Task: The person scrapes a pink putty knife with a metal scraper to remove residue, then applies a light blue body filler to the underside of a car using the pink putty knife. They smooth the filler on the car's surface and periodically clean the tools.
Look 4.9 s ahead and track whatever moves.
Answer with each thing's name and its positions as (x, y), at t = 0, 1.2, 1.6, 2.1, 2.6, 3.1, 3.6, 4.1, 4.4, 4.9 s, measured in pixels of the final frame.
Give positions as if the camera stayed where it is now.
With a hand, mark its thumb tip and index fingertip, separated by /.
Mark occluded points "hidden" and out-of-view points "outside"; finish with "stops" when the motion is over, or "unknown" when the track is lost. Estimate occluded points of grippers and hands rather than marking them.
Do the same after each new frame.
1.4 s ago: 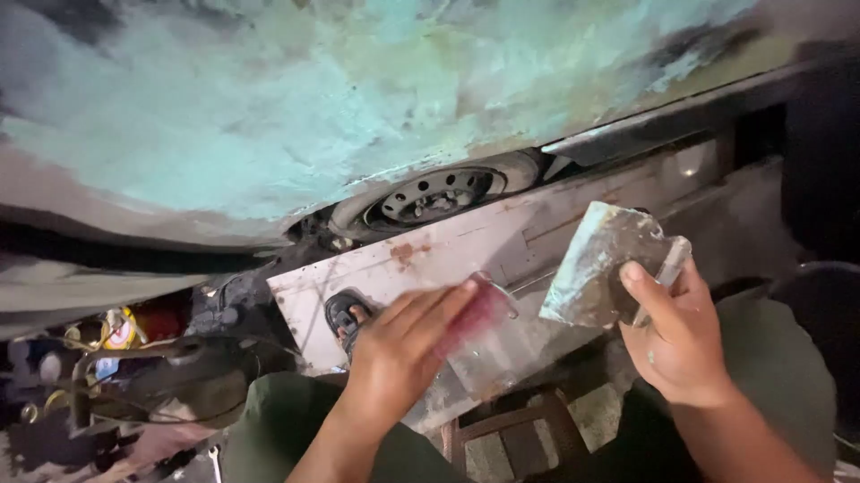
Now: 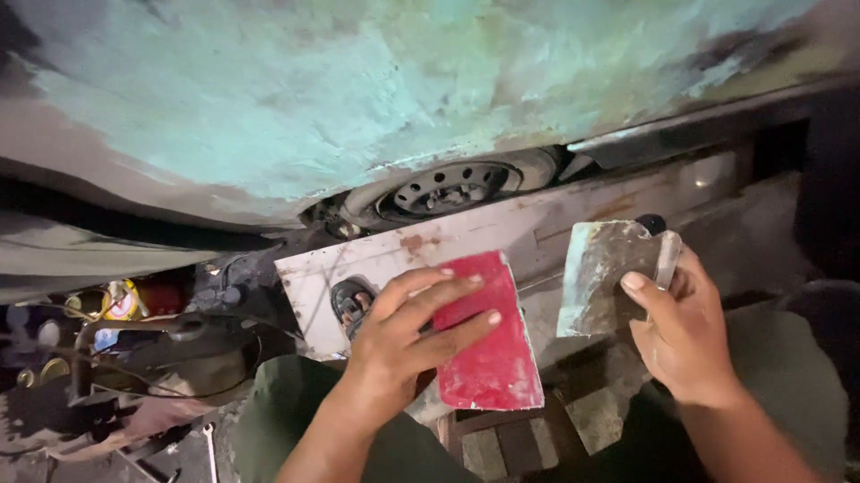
pink putty knife: (484, 330) (535, 390) (537, 397) (511, 347) (531, 355) (510, 346) (509, 347) (500, 288) (525, 307) (526, 324)
metal scraper: (615, 278) (605, 318) (607, 331) (589, 371) (605, 330) (597, 346) (599, 353) (584, 284) (591, 283) (588, 290)
left hand: (446, 327)/(491, 315) (526, 377)/(535, 379) (531, 383)/(537, 389) (495, 350)/(513, 338) (511, 349)/(532, 348) (481, 343)/(507, 327) (495, 336)/(511, 321) (491, 310)/(505, 312) (522, 338)/(517, 302) (488, 347)/(508, 324)
right hand: (632, 279)/(631, 268) (614, 305)/(607, 285) (612, 317)/(614, 305) (593, 355)/(598, 345) (619, 316)/(624, 307) (609, 332)/(601, 306) (612, 332)/(614, 324) (605, 287)/(604, 269) (612, 287)/(614, 275) (612, 292)/(603, 283)

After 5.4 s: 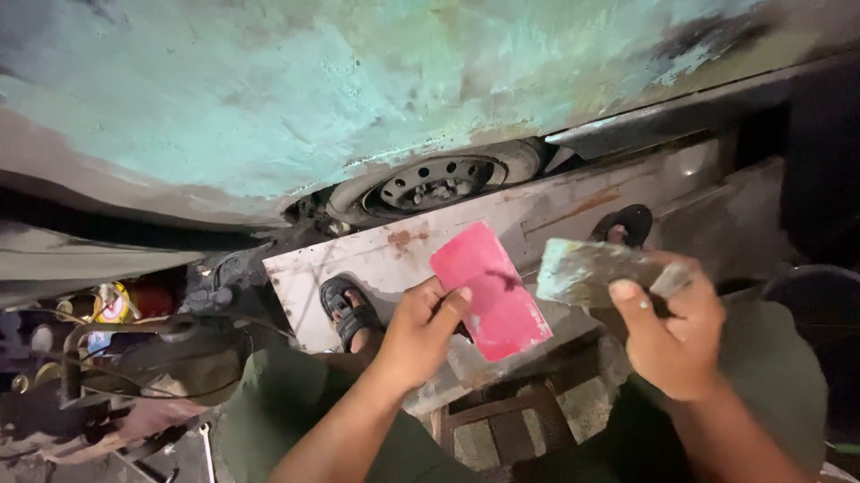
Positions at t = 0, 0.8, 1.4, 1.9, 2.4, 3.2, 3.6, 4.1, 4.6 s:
pink putty knife: (489, 291) (458, 291) (503, 294) (506, 283) (499, 295) (454, 283) (477, 286) (517, 299) (503, 298)
metal scraper: (605, 274) (549, 285) (561, 269) (573, 265) (591, 278) (554, 274) (561, 268) (568, 265) (615, 265)
left hand: (465, 292)/(478, 306) (421, 292)/(437, 282) (491, 318)/(503, 279) (473, 316)/(500, 270) (471, 292)/(487, 291) (419, 297)/(438, 309) (467, 311)/(472, 295) (512, 330)/(514, 286) (486, 302)/(492, 319)
right hand: (623, 287)/(627, 270) (580, 306)/(561, 287) (579, 275)/(580, 279) (588, 311)/(592, 265) (610, 294)/(614, 270) (580, 290)/(561, 274) (585, 271)/(589, 269) (581, 314)/(591, 266) (642, 279)/(635, 278)

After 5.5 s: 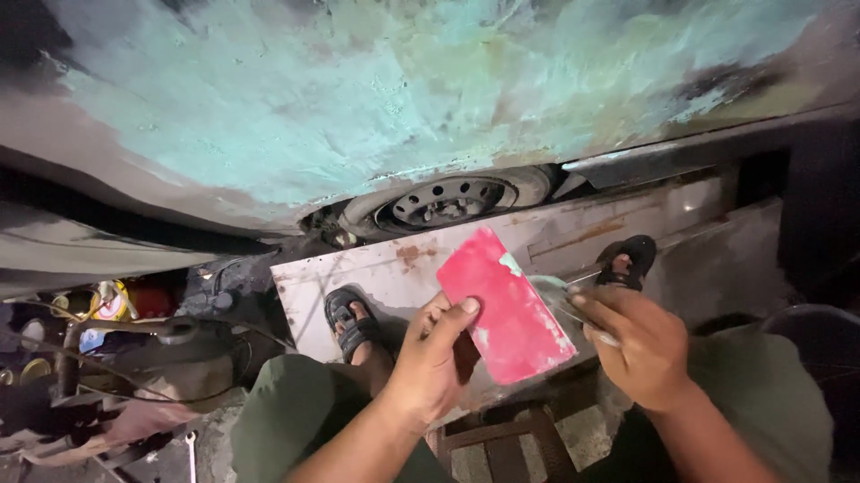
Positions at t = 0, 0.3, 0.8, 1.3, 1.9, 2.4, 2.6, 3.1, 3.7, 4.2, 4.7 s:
pink putty knife: (505, 306) (486, 285) (528, 309) (526, 301) (526, 321) (477, 282) (485, 281) (531, 305) (518, 309) (526, 322) (496, 294)
metal scraper: (567, 301) (602, 278) (583, 280) (583, 282) (563, 311) (577, 285) (583, 279) (577, 285) (590, 287) (567, 315) (567, 295)
left hand: (473, 302)/(476, 299) (476, 310)/(463, 321) (523, 336)/(528, 297) (487, 331)/(510, 307) (500, 313)/(513, 309) (457, 298)/(469, 302) (475, 308)/(451, 333) (522, 337)/(534, 298) (463, 341)/(524, 291) (506, 318)/(515, 332) (467, 300)/(472, 306)
right hand: (589, 324)/(578, 303) (625, 283)/(620, 272) (597, 333)/(602, 285) (594, 332)/(605, 283) (594, 333)/(579, 310) (590, 300)/(601, 330) (605, 286)/(602, 293) (602, 286)/(593, 280) (608, 324)/(618, 290) (590, 332)/(586, 315) (603, 311)/(582, 289)

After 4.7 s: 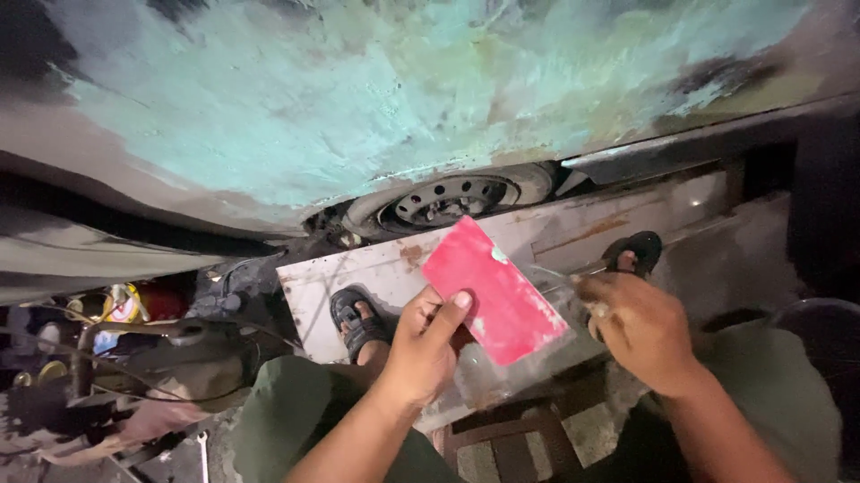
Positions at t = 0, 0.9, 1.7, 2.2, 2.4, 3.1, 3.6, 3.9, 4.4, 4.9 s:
pink putty knife: (492, 290) (526, 296) (503, 307) (488, 284) (519, 295) (491, 278) (490, 288) (451, 256) (501, 287) (501, 287)
metal scraper: (564, 290) (587, 279) (554, 304) (573, 271) (568, 275) (597, 275) (541, 288) (566, 259) (556, 257) (613, 269)
left hand: (463, 296)/(469, 302) (485, 328)/(515, 287) (475, 301)/(454, 324) (481, 310)/(470, 319) (507, 323)/(514, 287) (484, 290)/(478, 306) (473, 281)/(486, 283) (443, 273)/(448, 283) (500, 297)/(496, 289) (485, 293)/(487, 312)
right hand: (600, 305)/(579, 283) (598, 306)/(600, 300) (593, 340)/(574, 311) (595, 284)/(588, 273) (583, 284)/(587, 281) (623, 284)/(626, 294) (553, 303)/(556, 283) (577, 281)/(601, 274) (575, 257)/(589, 253) (624, 286)/(638, 278)

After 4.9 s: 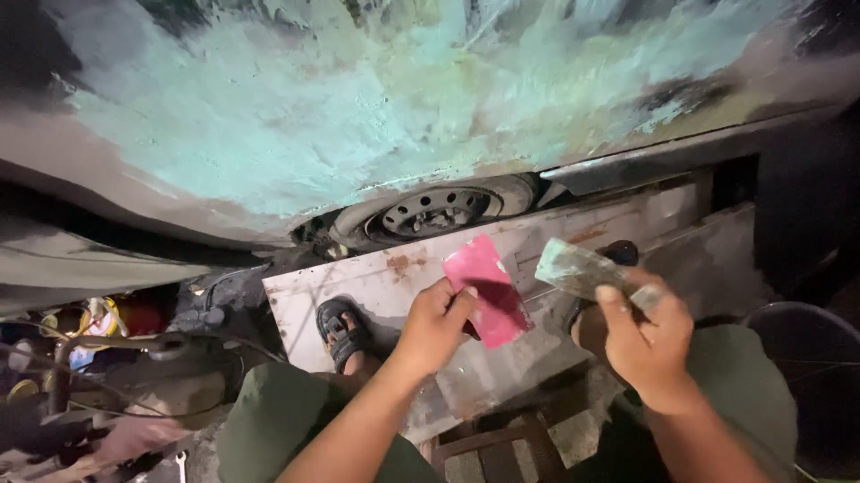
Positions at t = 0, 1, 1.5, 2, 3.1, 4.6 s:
pink putty knife: (486, 291) (500, 290) (504, 304) (481, 268) (484, 223) (467, 215)
metal scraper: (591, 274) (556, 270) (558, 276) (598, 257) outside (679, 19)
left hand: (472, 297)/(474, 316) (494, 314)/(502, 278) (490, 329)/(500, 321) (468, 278)/(470, 295) (465, 228)/(476, 222) (447, 221)/(458, 220)
right hand: (601, 289)/(614, 281) (577, 277)/(574, 285) (579, 274)/(577, 284) (630, 279)/(632, 271) (791, 6)/(783, 10) (661, 76)/(674, 14)

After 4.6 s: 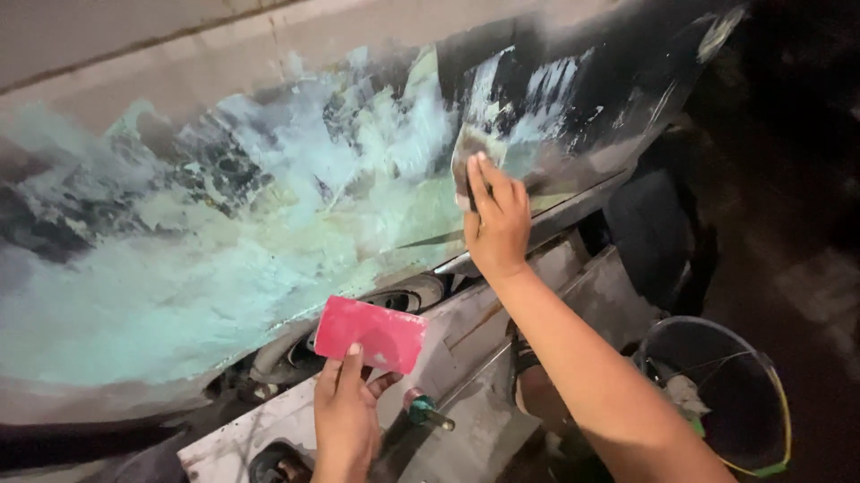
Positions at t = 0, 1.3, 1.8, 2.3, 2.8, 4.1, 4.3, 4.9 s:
pink putty knife: (371, 334) (374, 347) (504, 219) (535, 95) (561, 91) (519, 111) (519, 86) (544, 110)
metal scraper: (477, 164) (493, 132) (556, 287) (547, 305) (566, 195) (527, 313) (529, 318) (532, 324)
left hand: (353, 345)/(364, 340) (355, 361)/(367, 343) (488, 225)/(489, 222) (552, 90)/(521, 114) (467, 140)/(567, 33) (505, 113)/(508, 118) (528, 97)/(525, 86) (540, 118)/(546, 97)
right hand: (482, 198)/(471, 163) (498, 171)/(487, 132) (570, 315)/(565, 293) (558, 323)/(554, 309) (579, 233)/(578, 177) (551, 330)/(527, 306) (551, 334)/(525, 309) (548, 338)/(531, 323)

